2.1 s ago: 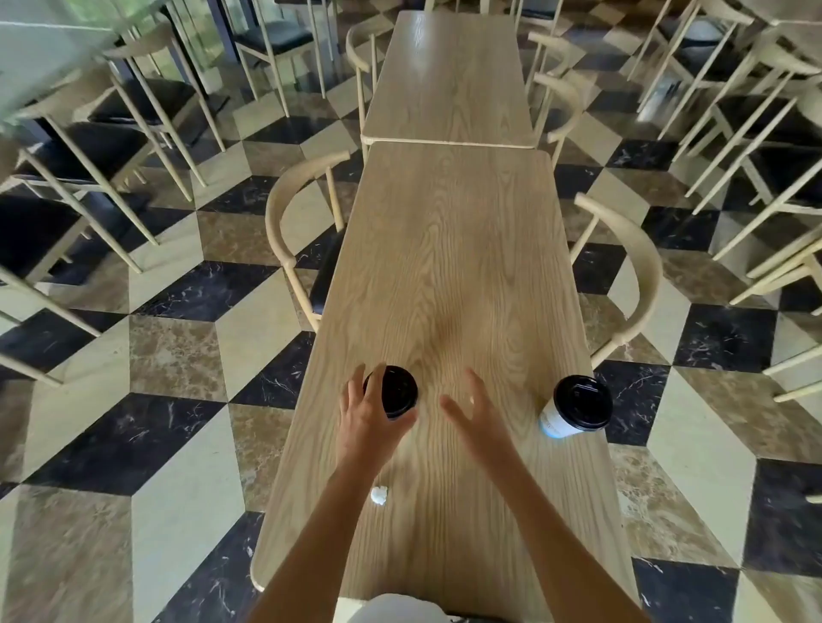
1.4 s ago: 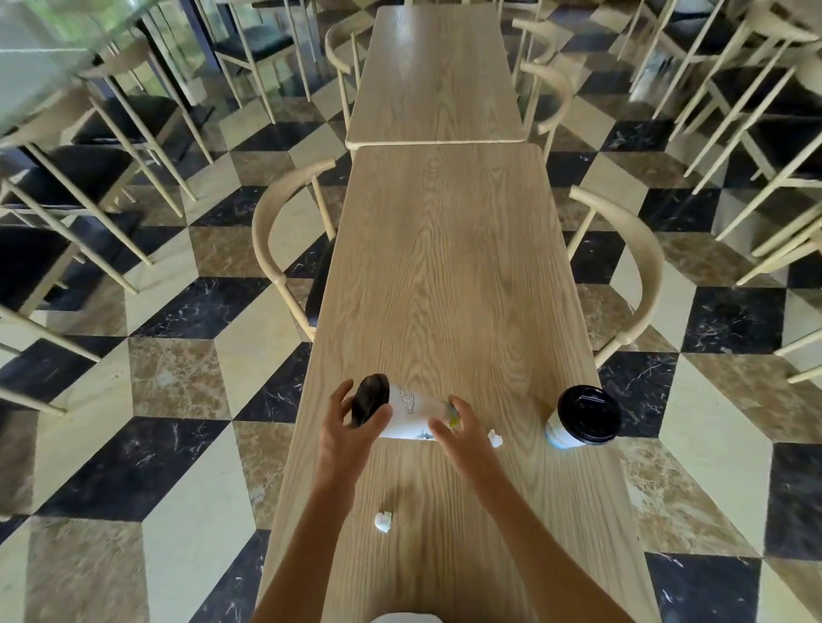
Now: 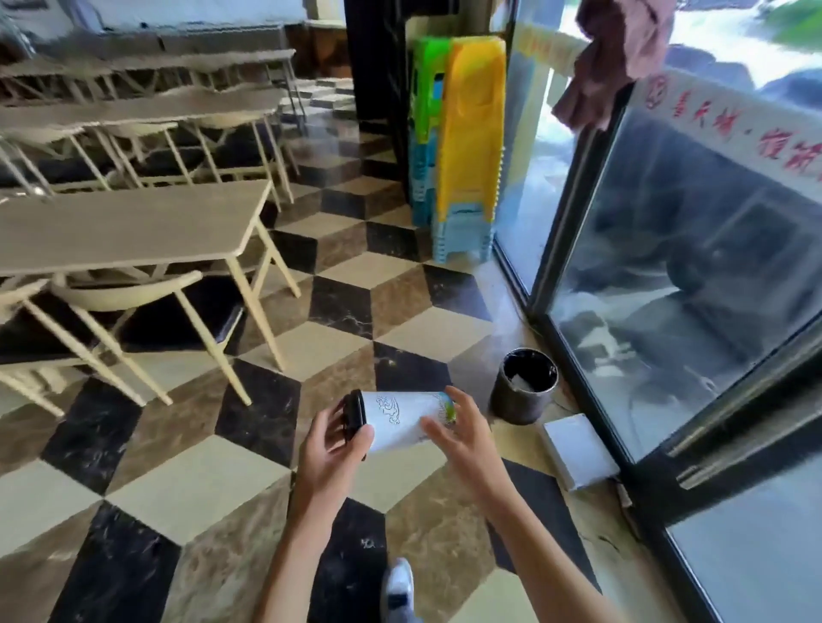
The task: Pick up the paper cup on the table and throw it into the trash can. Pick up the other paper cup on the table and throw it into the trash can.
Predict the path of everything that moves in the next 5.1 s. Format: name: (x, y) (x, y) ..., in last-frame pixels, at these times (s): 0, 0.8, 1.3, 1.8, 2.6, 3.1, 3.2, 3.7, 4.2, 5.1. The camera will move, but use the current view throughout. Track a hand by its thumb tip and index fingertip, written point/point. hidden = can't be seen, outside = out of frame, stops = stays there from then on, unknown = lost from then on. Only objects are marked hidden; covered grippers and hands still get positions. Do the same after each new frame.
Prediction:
white paper cup with black lid: (401, 419) (549, 302) (554, 326) (526, 379) (525, 392) stops
left hand: (375, 433)/(360, 406) (537, 277)/(534, 263) (550, 294)/(545, 288) (525, 348)/(522, 346) (534, 323)/(525, 321) (554, 187)/(542, 181) (553, 160)/(542, 153) (515, 108)/(492, 99) (376, 190)/(342, 179) unknown
right hand: (422, 417)/(443, 386) (570, 285)/(587, 284) (574, 303)/(582, 307) (541, 362)/(549, 368) (549, 332)/(553, 339) (588, 193)/(598, 194) (592, 162)/(604, 162) (559, 96)/(559, 92) (412, 147)/(388, 141) outside

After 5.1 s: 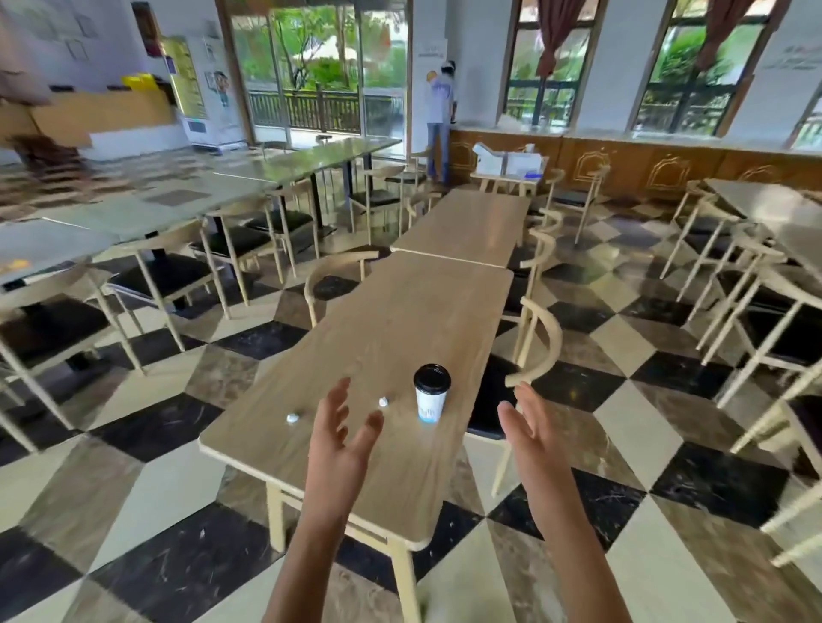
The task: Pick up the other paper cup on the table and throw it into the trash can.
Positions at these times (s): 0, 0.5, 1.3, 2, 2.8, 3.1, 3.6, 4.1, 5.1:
white paper cup with black lid: (432, 393) (432, 393) (434, 379) (513, 348) hidden hidden hidden hidden hidden
left hand: (381, 406)/(352, 374) (420, 355)/(401, 337) (450, 375)/(428, 355) (498, 341)/(491, 317) unknown
right hand: (500, 402)/(518, 377) (472, 347)/(485, 343) (462, 373)/(472, 376) (531, 349)/(540, 343) unknown

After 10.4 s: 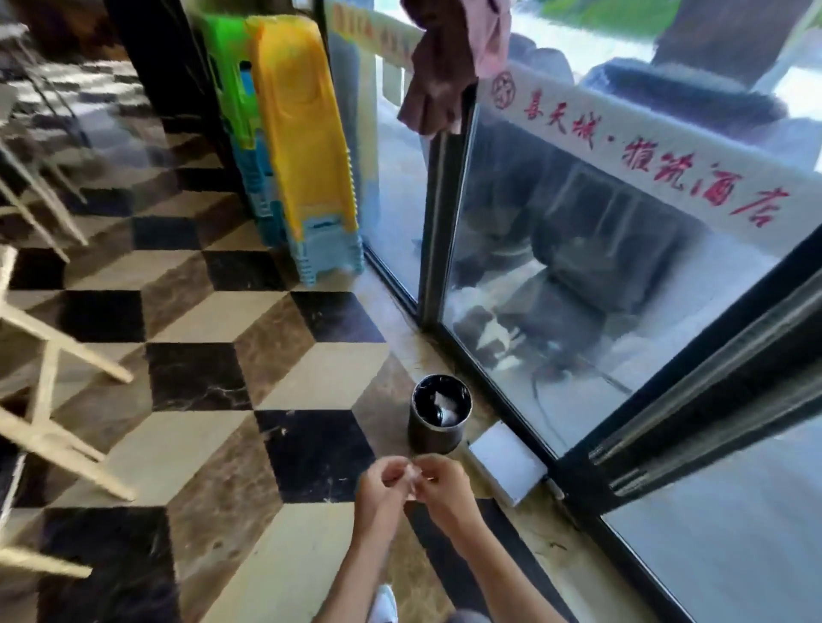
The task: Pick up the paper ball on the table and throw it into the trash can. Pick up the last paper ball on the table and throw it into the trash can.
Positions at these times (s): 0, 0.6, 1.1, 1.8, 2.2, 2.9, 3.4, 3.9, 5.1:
small white paper ball: (412, 474) (456, 360) (441, 383) (452, 388) hidden hidden hidden hidden hidden
left hand: (414, 476)/(413, 471) (459, 360)/(460, 353) (440, 384)/(443, 378) (434, 386)/(436, 385) (435, 328)/(438, 326) (366, 228)/(361, 218) (137, 453)/(86, 462) unknown
right hand: (410, 478)/(399, 481) (460, 363)/(456, 361) (442, 384)/(439, 382) (454, 395)/(456, 392) (454, 334)/(453, 330) (388, 216)/(384, 212) (178, 388)/(155, 375) unknown

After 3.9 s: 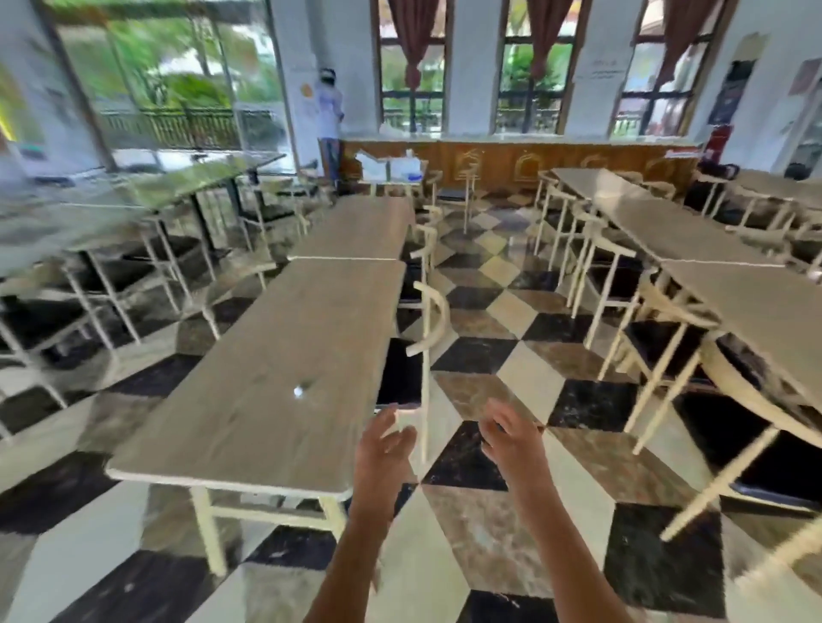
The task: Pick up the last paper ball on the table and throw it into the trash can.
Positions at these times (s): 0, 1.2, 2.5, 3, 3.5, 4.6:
small white paper ball: (298, 392) (298, 392) (513, 477) outside hidden outside
left hand: (410, 437)/(403, 414) (288, 371)/(283, 371) (507, 472)/(513, 468) outside unknown
right hand: (479, 421)/(476, 416) (296, 365)/(296, 362) (506, 478)/(503, 465) outside unknown

